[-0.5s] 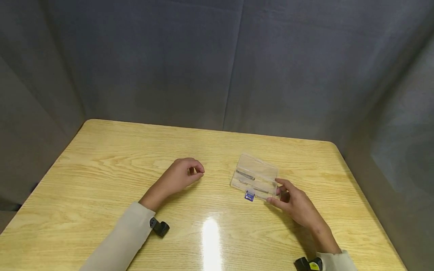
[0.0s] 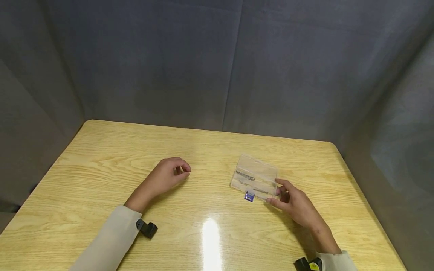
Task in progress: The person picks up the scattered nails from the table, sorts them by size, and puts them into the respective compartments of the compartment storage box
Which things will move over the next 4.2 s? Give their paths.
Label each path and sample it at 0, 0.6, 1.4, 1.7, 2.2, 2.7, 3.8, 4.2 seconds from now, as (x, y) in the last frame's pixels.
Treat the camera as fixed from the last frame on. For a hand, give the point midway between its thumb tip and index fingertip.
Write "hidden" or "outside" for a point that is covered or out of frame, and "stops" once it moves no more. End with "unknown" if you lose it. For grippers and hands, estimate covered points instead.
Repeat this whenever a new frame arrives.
small metal nail: hidden (183, 177) (184, 176) (184, 169) (185, 168) (200, 171) (241, 177) (252, 179)
left hand: (193, 171) (188, 171) (187, 174) (188, 169) (192, 168) (205, 171) (245, 176) (253, 178)

